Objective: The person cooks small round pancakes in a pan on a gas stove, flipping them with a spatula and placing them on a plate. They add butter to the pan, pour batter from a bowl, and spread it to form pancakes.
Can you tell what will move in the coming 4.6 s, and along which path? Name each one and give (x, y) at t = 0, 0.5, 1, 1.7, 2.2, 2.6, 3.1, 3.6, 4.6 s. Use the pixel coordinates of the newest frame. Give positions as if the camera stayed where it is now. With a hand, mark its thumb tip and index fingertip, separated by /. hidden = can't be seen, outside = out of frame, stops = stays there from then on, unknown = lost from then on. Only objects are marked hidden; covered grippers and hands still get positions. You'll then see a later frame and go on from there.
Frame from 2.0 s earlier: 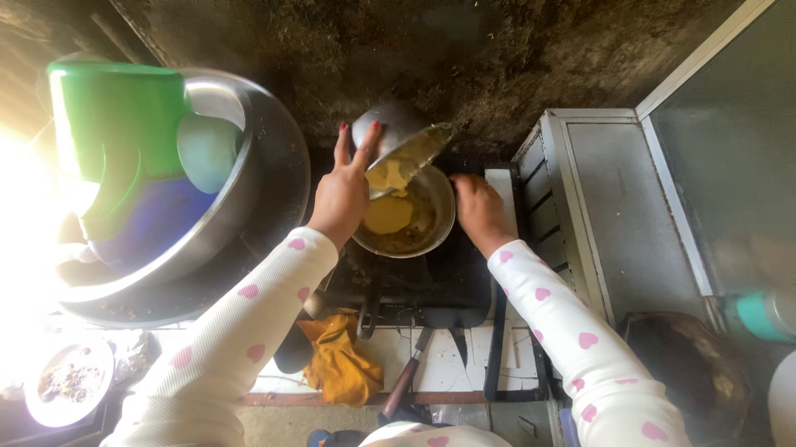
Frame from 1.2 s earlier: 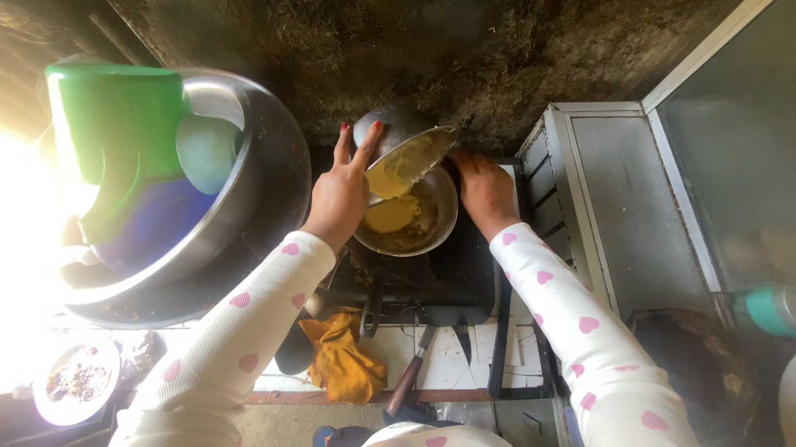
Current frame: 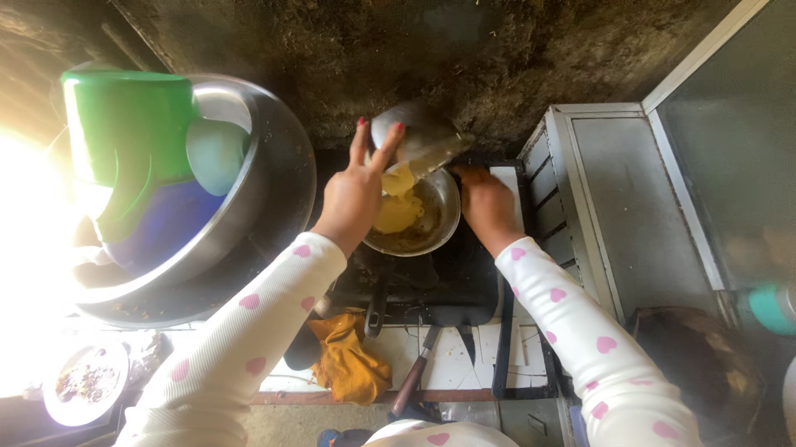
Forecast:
steel batter bowl: (417, 143) (405, 155) (407, 133) (412, 139) (403, 130) (396, 116) (383, 123) (365, 135) (128, 396)
metal spoon: hidden hidden hidden hidden (458, 179) (456, 173) (454, 166) (372, 238) (162, 421)
left hand: (357, 184)/(393, 124) (354, 176)/(362, 117) (354, 180)/(385, 120) (353, 183)/(394, 129) (349, 179)/(382, 121) (340, 167)/(369, 105) (334, 169)/(350, 110) (343, 180)/(324, 143) outside
right hand: (469, 176)/(459, 162) (467, 164)/(457, 154) (472, 171)/(458, 158) (472, 178)/(454, 163) (480, 193)/(468, 178) (469, 195)/(455, 185) (475, 180)/(465, 168) (524, 136)/(475, 151) (383, 363)/(386, 348)

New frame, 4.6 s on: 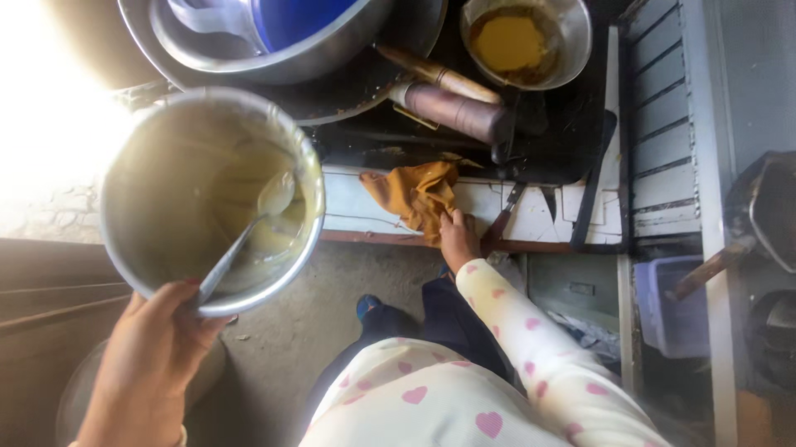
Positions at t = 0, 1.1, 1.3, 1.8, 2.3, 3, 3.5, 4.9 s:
steel batter bowl: (211, 201) (301, 211) stops
metal spoon: (246, 232) (314, 222) stops
small metal pan with black handle: (525, 37) (525, 37) (525, 37) (549, 23) (536, 19) (538, 21) (545, 23) (558, 16)
left hand: (190, 279)/(194, 248) (411, 216)/(410, 199) (475, 140)/(476, 145) (510, 121)/(509, 137) (499, 126)/(498, 143) (499, 131)/(499, 145) (505, 123)/(504, 140) (519, 123)/(511, 143)
right hand: (440, 231)/(444, 218) (558, 244)/(577, 233) (557, 240)/(575, 228) (559, 236)/(584, 219) (559, 245)/(581, 227) (562, 244)/(584, 228) (559, 247)/(582, 231) (560, 250)/(582, 235)

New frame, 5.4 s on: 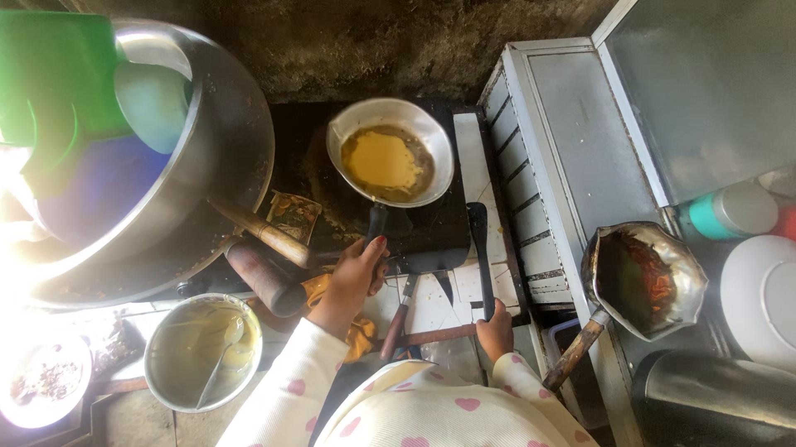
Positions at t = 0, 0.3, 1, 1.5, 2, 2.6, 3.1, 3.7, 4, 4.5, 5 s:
steel batter bowl: (203, 353) (203, 353) (203, 353) (203, 353) (203, 353) (203, 353) (203, 353) (203, 353) (219, 353) (153, 405) outside
metal spoon: (223, 356) (223, 356) (223, 356) (223, 356) (223, 356) (223, 356) (223, 356) (223, 356) (223, 356) (210, 381) outside
black spatula: (483, 260) (483, 258) (482, 258) (483, 260) (482, 258) (484, 258) (484, 254) (471, 276) stops
left hand: (380, 238)/(384, 254) (384, 240)/(389, 254) (390, 230)/(395, 245) (391, 230)/(395, 245) (384, 223)/(395, 238) (391, 227)/(395, 231) (358, 240)/(375, 241) (243, 402)/(207, 401) (211, 395)/(208, 381) outside outside
right hand: (481, 320)/(498, 299) (481, 319)/(498, 298) (483, 321)/(498, 294) (483, 322)/(499, 293) (486, 321)/(499, 292) (487, 320)/(501, 291) (487, 313)/(499, 283) (312, 347)/(291, 319) (255, 371)/(248, 362) (210, 391)/(226, 382) (43, 441)/outside

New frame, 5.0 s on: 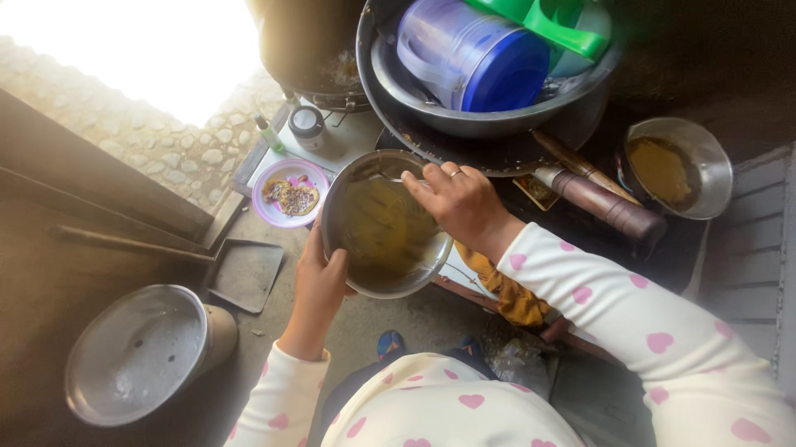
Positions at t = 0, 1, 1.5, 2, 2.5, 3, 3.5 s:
steel batter bowl: (386, 225) (417, 206) (416, 208) (420, 209) (480, 154) outside outside
metal spoon: (404, 184) (485, 169) (470, 239) (491, 192) (524, 215) outside outside
left hand: (339, 254)/(324, 207) (364, 257)/(341, 205) (374, 256)/(359, 208) (368, 264)/(345, 207) (402, 224)/(386, 142) (755, 157)/outside outside
right hand: (430, 192)/(410, 175) (501, 195)/(493, 177) (492, 253)/(482, 242) (506, 233)/(500, 203) (551, 244)/(536, 221) outside outside

